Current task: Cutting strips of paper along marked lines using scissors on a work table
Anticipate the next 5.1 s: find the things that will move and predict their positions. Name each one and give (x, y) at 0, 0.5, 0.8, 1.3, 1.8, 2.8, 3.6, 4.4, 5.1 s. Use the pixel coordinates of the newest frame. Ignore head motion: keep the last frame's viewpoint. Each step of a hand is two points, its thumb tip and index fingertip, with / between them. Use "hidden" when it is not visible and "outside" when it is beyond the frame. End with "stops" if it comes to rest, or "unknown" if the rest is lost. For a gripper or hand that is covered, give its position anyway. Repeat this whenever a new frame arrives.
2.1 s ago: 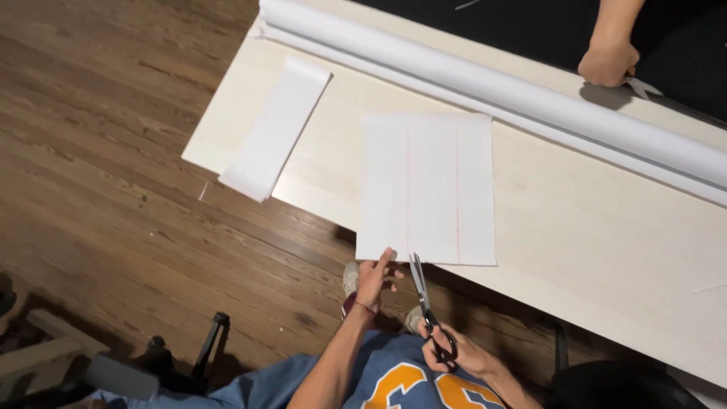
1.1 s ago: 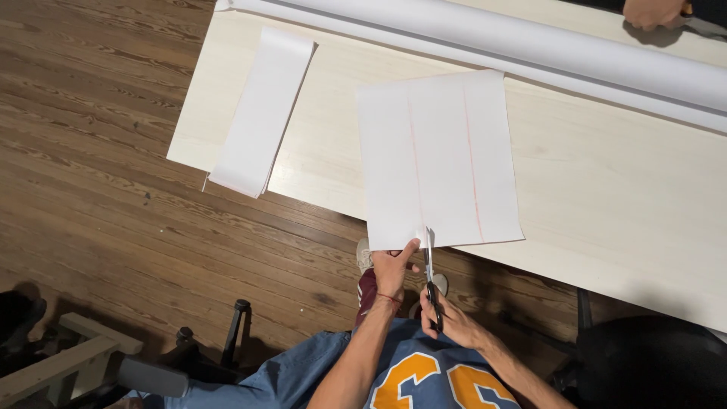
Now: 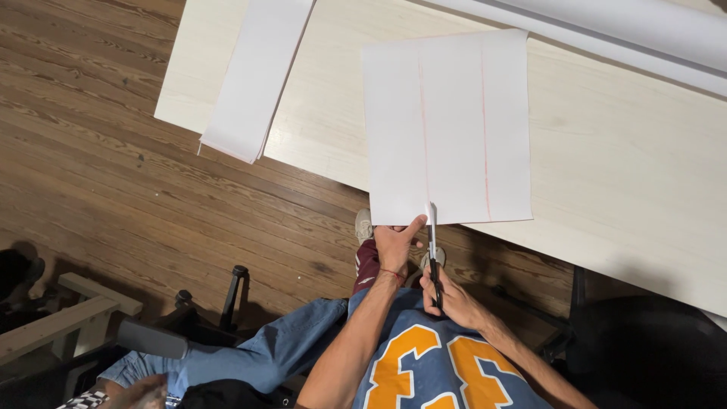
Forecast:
black-handled scissors: (433, 257) (431, 255) (431, 251) (432, 243) (430, 235) (430, 223) (430, 208) (433, 188) (435, 170)
white sheet with red lines: (448, 128) (448, 125) (448, 127) (450, 128) (436, 130) (435, 137) (441, 131) stops
left hand: (427, 219)/(417, 225) (427, 215)/(413, 220) (426, 217)/(412, 220) (426, 221)/(411, 223) (425, 222)/(413, 226) (430, 227)/(424, 225) (434, 226)/(427, 220) (438, 236)/(432, 230) (440, 239)/(433, 233)
right hand: (420, 276)/(422, 286) (419, 274)/(422, 283) (418, 272)/(421, 281) (417, 262)/(420, 271) (417, 254)/(422, 265) (415, 239)/(413, 240) (416, 222)/(416, 237) (416, 199)/(419, 216) (419, 180)/(423, 197)

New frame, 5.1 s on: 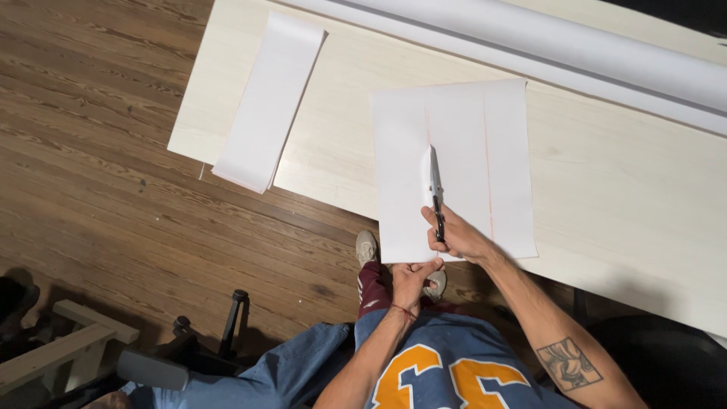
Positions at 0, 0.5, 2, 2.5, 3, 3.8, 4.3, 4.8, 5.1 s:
black-handled scissors: (437, 194) (436, 186) (437, 146) (436, 135) (492, 142) (442, 184) (430, 178) (423, 183) (422, 184)
white sheet with red lines: (454, 172) (455, 171) (458, 176) (458, 177) (420, 162) stops
white paper strip: hidden hidden hidden hidden (399, 175) (260, 107) (265, 108) stops
left hand: (443, 261)/(437, 255) (443, 263)/(436, 258) (446, 270)/(439, 264) (446, 268)/(439, 262) (398, 249)/(404, 251) (239, 158)/(236, 155) (213, 161)/(180, 157) (305, 96)/(267, 68) (305, 94)/(268, 63)
right hand: (422, 204)/(426, 221) (422, 196)/(426, 214) (422, 150)/(426, 168) (419, 140)/(424, 157) (465, 166)/(466, 171) (417, 208)/(435, 185) (401, 199)/(424, 186) (392, 200)/(416, 194) (393, 200)/(416, 192)

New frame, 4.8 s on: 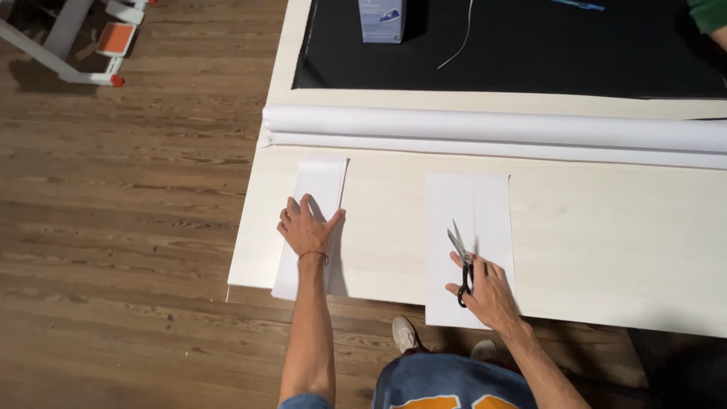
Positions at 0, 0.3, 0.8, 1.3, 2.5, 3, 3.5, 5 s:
black-handled scissors: (466, 261) (464, 261) (462, 260) (462, 260) (449, 257) (545, 241) (571, 245) hidden
white paper strip: (314, 227) (312, 226) (311, 225) (312, 224) (315, 226) (319, 224) (364, 240) (317, 240)
left hand: (342, 211)/(307, 196) (343, 209)/(307, 191) (338, 205)/(314, 192) (340, 204)/(309, 191) (329, 212)/(293, 196) (296, 213)/(293, 205) (341, 233)/(339, 223) (298, 229)/(294, 215)
right hand: (445, 283)/(461, 271) (444, 283)/(460, 270) (442, 282)/(460, 270) (442, 281)/(459, 270) (425, 281)/(447, 257) (526, 260)/(543, 255) (560, 270)/(580, 263) (336, 233)/(346, 213)

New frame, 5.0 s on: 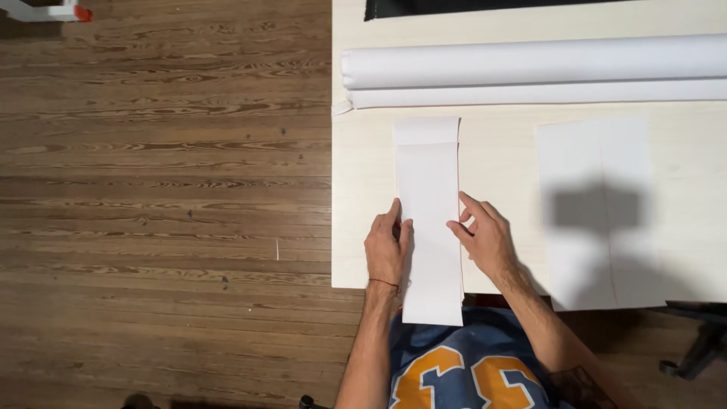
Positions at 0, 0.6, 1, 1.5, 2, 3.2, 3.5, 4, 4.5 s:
white paper strip: (431, 233) (426, 219) (427, 215) stops
left hand: (408, 222)/(396, 202) (403, 207)/(394, 190) (403, 201)/(392, 187) (403, 194)/(392, 182) (403, 194)/(392, 183) (397, 168)/(388, 149) (398, 167)/(390, 147) (399, 168)/(390, 149) (398, 181)/(384, 154)
right hand: (455, 223)/(463, 196) (449, 211)/(459, 184) (446, 203)/(458, 175) (446, 197)/(456, 171) (446, 197)/(457, 171) (449, 172)/(456, 151) (448, 172)/(456, 152) (449, 172)/(457, 151) (454, 180)/(462, 153)

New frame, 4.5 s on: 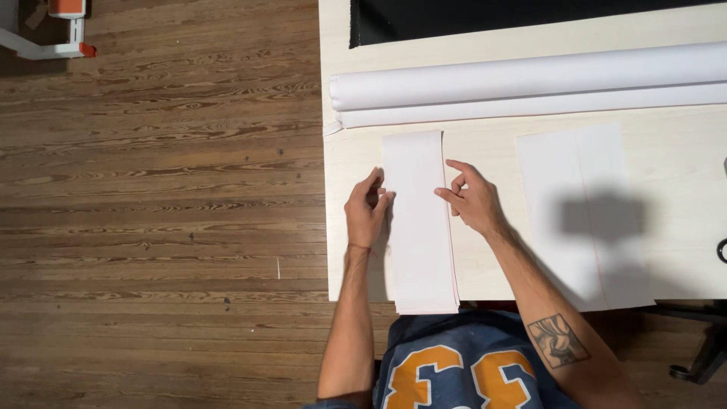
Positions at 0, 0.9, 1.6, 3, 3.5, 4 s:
left hand: (390, 194)/(375, 169) (419, 317)/(399, 279) (415, 315)/(406, 299) (397, 209)/(388, 183) (401, 208)/(384, 181) (403, 203)/(379, 183)
right hand: (443, 191)/(449, 165) (441, 319)/(445, 275) (437, 319)/(446, 285) (439, 199)/(439, 176) (437, 200)/(441, 175) (458, 216)/(465, 195)

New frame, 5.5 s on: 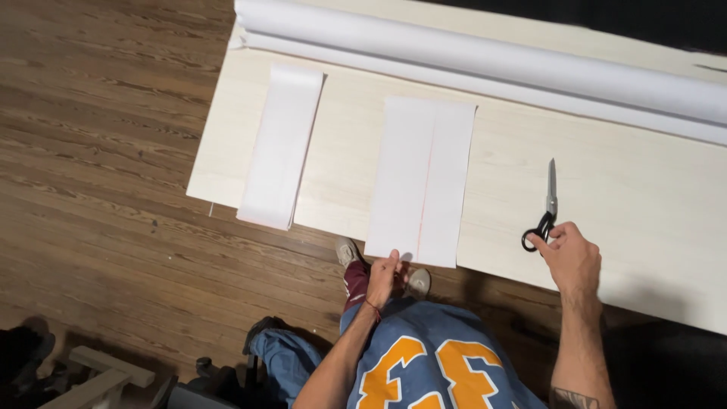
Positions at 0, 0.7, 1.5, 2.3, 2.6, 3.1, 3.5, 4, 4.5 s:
white sheet with red lines: (421, 180) (425, 180) (437, 189) stops
white paper strip: (281, 147) (281, 147) (281, 147) (282, 151) (313, 159) (397, 186) stops
left hand: (396, 249)/(404, 278) (383, 252)/(389, 265) (275, 144)/(259, 154) (252, 150)/(254, 144) (287, 170)/(286, 160) (374, 187)/(369, 174) (381, 188)/(372, 173) stops
right hand: (531, 237)/(552, 241) (526, 231)/(547, 237) (550, 222)/(557, 234) (547, 223)/(556, 235) (548, 222)/(556, 234) (549, 221)/(557, 232) (546, 224)/(556, 233) stops

